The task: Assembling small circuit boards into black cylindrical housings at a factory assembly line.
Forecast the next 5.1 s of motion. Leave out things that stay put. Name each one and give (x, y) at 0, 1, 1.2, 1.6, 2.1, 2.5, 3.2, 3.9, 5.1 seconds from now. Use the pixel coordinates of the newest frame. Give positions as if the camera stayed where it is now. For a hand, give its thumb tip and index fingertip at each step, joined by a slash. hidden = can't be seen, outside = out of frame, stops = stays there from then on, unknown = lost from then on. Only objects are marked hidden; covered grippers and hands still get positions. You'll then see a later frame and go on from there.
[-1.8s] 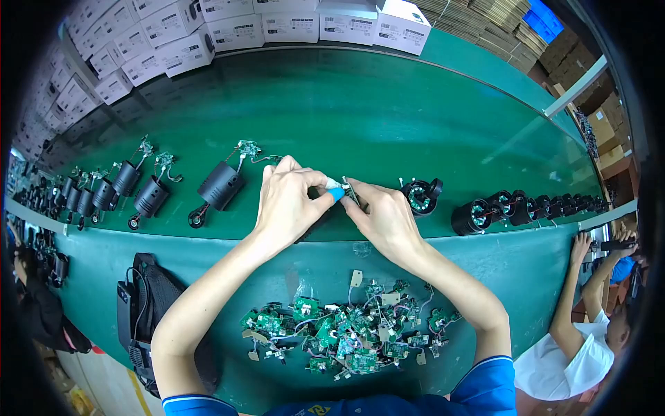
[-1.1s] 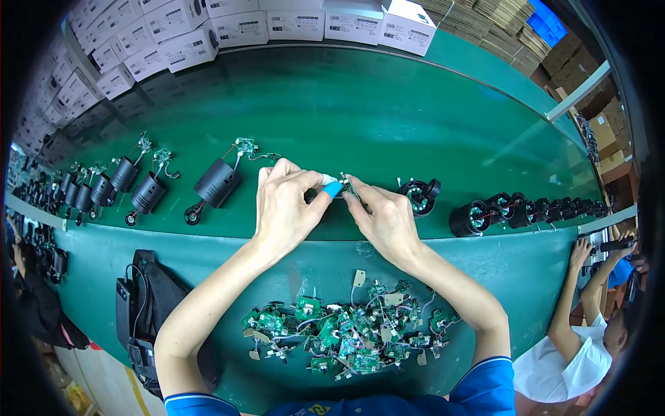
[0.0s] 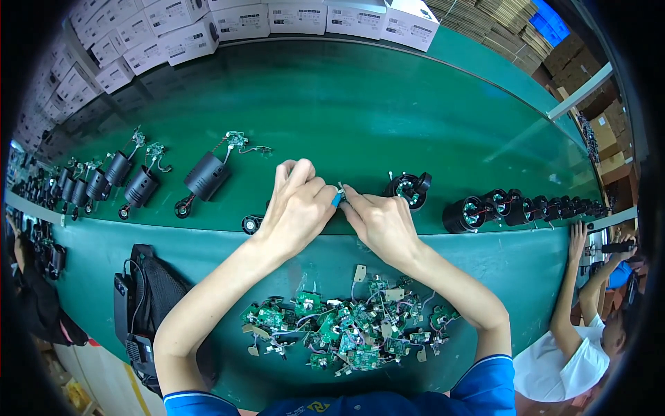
black cylindrical housing: (405, 192) (371, 173) (356, 185) (330, 193) (344, 190) (356, 188) hidden hidden (334, 184)
small green circuit board with wires: (342, 192) (287, 143) stops
small green circuit board with wires: hidden (435, 297) (426, 263) (411, 209) (387, 206) (392, 184) (383, 187) (381, 186) (362, 173)
left hand: (328, 201)/(330, 196) (364, 187)/(361, 157) (352, 200)/(334, 177) (367, 197)/(351, 192) (366, 182)/(368, 179) (366, 187)/(365, 185) (363, 190)/(363, 193) (345, 179)/(354, 159) (340, 182)/(334, 184)
right hand: (350, 207)/(349, 187) (438, 306)/(437, 294) (452, 276)/(448, 265) (412, 219)/(406, 197) (392, 214)/(387, 194) (397, 194)/(399, 185) (382, 200)/(386, 184) (381, 200)/(379, 185) (369, 190)/(364, 170)

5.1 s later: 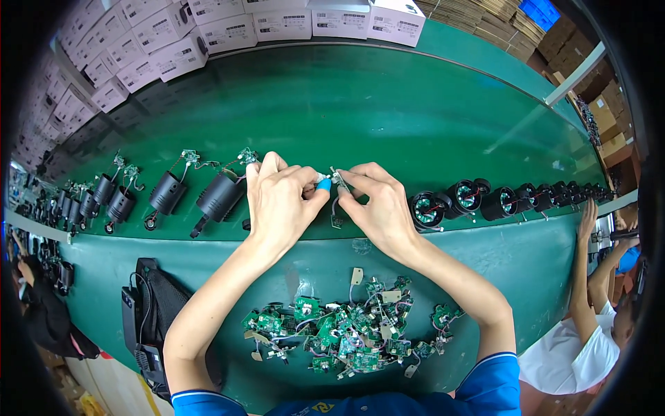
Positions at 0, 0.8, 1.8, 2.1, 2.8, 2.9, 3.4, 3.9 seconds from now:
black cylindrical housing: (310, 192) (259, 183) stops
black cylindrical housing: (426, 209) (426, 209) (326, 208) (333, 205) (332, 191) (327, 187) (332, 186) (338, 185)
small green circuit board with wires: (339, 180) (297, 141) stops
small green circuit board with wires: (441, 315) (441, 315) (432, 298) (429, 303) (376, 208) (373, 200) (377, 188) (372, 177)
left hand: (316, 190)/(310, 193) (270, 153)/(267, 139) (319, 210)/(330, 166) (334, 214)/(354, 191) (342, 186)/(345, 183) (335, 185)/(341, 178) (344, 194)/(352, 189) (347, 184)/(351, 178)
right hand: (345, 196)/(339, 176) (357, 205)/(362, 177) (436, 291)/(425, 282) (441, 293)/(436, 284) (379, 208)/(373, 200) (376, 204)/(372, 195) (377, 194)/(374, 185) (376, 194)/(377, 170)

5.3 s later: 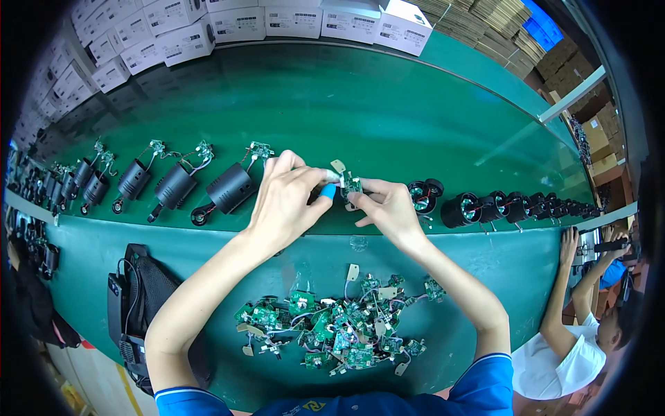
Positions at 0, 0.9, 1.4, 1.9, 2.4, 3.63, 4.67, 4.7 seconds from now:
black cylindrical housing: (315, 194) (260, 189) (231, 186) stops
black cylindrical housing: (421, 197) (421, 197) (404, 195) (321, 188) hidden hidden hidden hidden
small green circuit board with wires: (350, 187) (345, 190) (263, 154) stops
small green circuit board with wires: (434, 288) (434, 288) (434, 287) (452, 267) (401, 179) (383, 200) (373, 193) (373, 196)
left hand: (327, 196)/(331, 184) (333, 191)/(333, 185) (399, 196)/(411, 169) (323, 202)/(321, 172) (349, 195)/(353, 179) (349, 193)/(356, 190) (338, 196)/(340, 190) (339, 196)/(341, 190)
right hand: (351, 201)/(346, 189) (349, 204)/(349, 188) (437, 304)/(434, 284) (438, 280)/(436, 261) (394, 195)/(394, 181) (372, 187)/(361, 196) (373, 212)/(373, 210) (372, 212)/(371, 209)

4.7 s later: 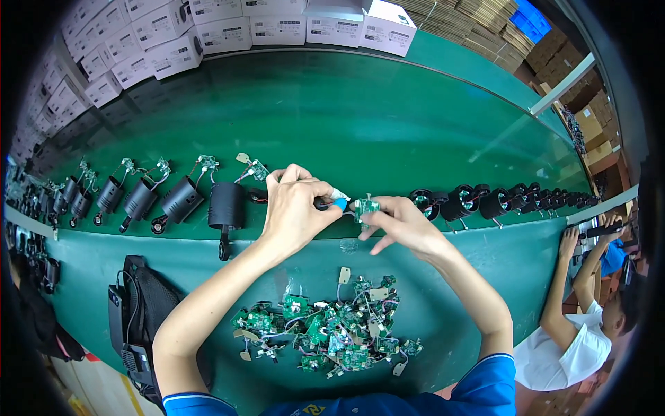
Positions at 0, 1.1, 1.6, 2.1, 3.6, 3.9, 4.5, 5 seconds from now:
black cylindrical housing: hidden (313, 209) (296, 194) (298, 192) (290, 219) (280, 214) (255, 201) (255, 201)
black cylindrical housing: (423, 204) (423, 204) (423, 204) (423, 204) (423, 204) (423, 204) (347, 210) (344, 215)
small green circuit board with wires: (365, 209) (347, 207) (343, 190) (340, 188) (321, 183) (303, 175) (267, 160) (267, 160)
small green circuit board with wires: hidden hidden hidden hidden hidden hidden (431, 298) (391, 209)
left hand: (333, 209)/(334, 203) (321, 210)/(326, 206) (313, 192)/(315, 184) (312, 196)/(314, 188) (294, 187)/(297, 176) (383, 188)/(405, 147) (334, 236)/(330, 185) (346, 227)/(342, 200)
right hand: (365, 223)/(363, 219) (351, 219)/(348, 205) (346, 206)/(349, 196) (343, 200)/(343, 181) (342, 203)/(346, 189) (437, 300)/(438, 293) (444, 298)/(445, 282) (398, 221)/(393, 208)

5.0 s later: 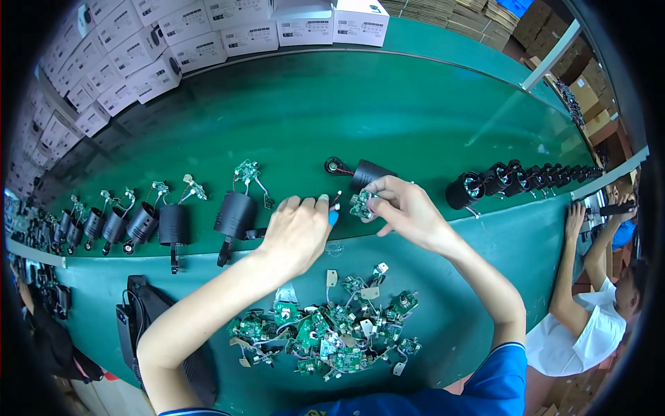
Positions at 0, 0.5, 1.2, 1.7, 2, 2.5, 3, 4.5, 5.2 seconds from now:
small green circuit board with wires: (364, 205) (361, 205) (348, 198) (350, 197) (353, 207) (356, 202) (361, 201) (343, 190) (352, 210)
left hand: (323, 227)/(317, 201) (319, 214)/(324, 205) (324, 206)/(320, 204) (327, 207)/(324, 205) (330, 213)/(328, 205) (320, 202)/(313, 194) (320, 200)/(324, 191) (326, 208)/(324, 211) (333, 221)/(321, 231)
right hand: (371, 216)/(366, 203) (361, 211)/(355, 197) (350, 208)/(348, 190) (355, 208)/(354, 196) (354, 215)/(351, 204) (365, 218)/(362, 200) (367, 213)/(360, 197) (363, 202)/(352, 184) (365, 219)/(355, 201)

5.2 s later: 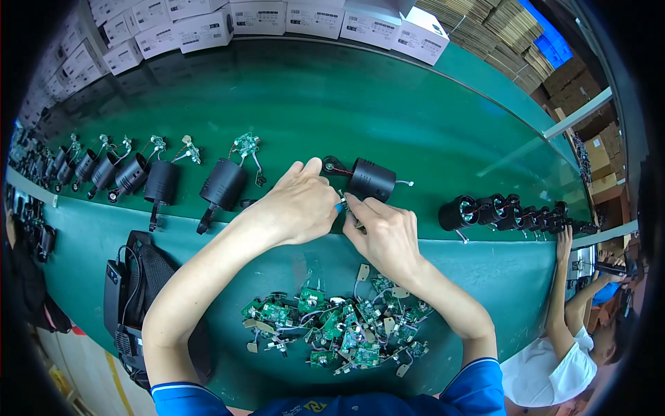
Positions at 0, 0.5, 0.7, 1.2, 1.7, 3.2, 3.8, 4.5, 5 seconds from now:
black cylindrical housing: hidden hidden hidden (276, 188) (271, 163) stops
black cylindrical housing: (371, 180) (371, 180) (371, 180) (371, 180) (376, 182) hidden hidden (340, 185) (345, 186)
small green circuit board with wires: (346, 204) (354, 197) (354, 196) (291, 136) (259, 125) stops
small green circuit board with wires: (418, 311) (418, 311) (418, 311) (418, 311) (413, 307) (393, 192) (389, 189) (387, 192) (390, 197)
left hand: (324, 209)/(311, 217) (337, 207)/(335, 205) (337, 203)/(336, 200) (280, 148)/(273, 151) (371, 197)/(373, 170) (377, 190)/(377, 185) (379, 191)/(380, 190) (358, 214)/(373, 203) (339, 224)/(352, 218)
right hand: (357, 216)/(351, 195) (366, 211)/(362, 195) (367, 209)/(365, 194) (390, 193)/(399, 161) (451, 315)/(446, 304) (403, 203)/(402, 184) (404, 203)/(402, 191) (401, 203)/(401, 190) (401, 210)/(398, 195)

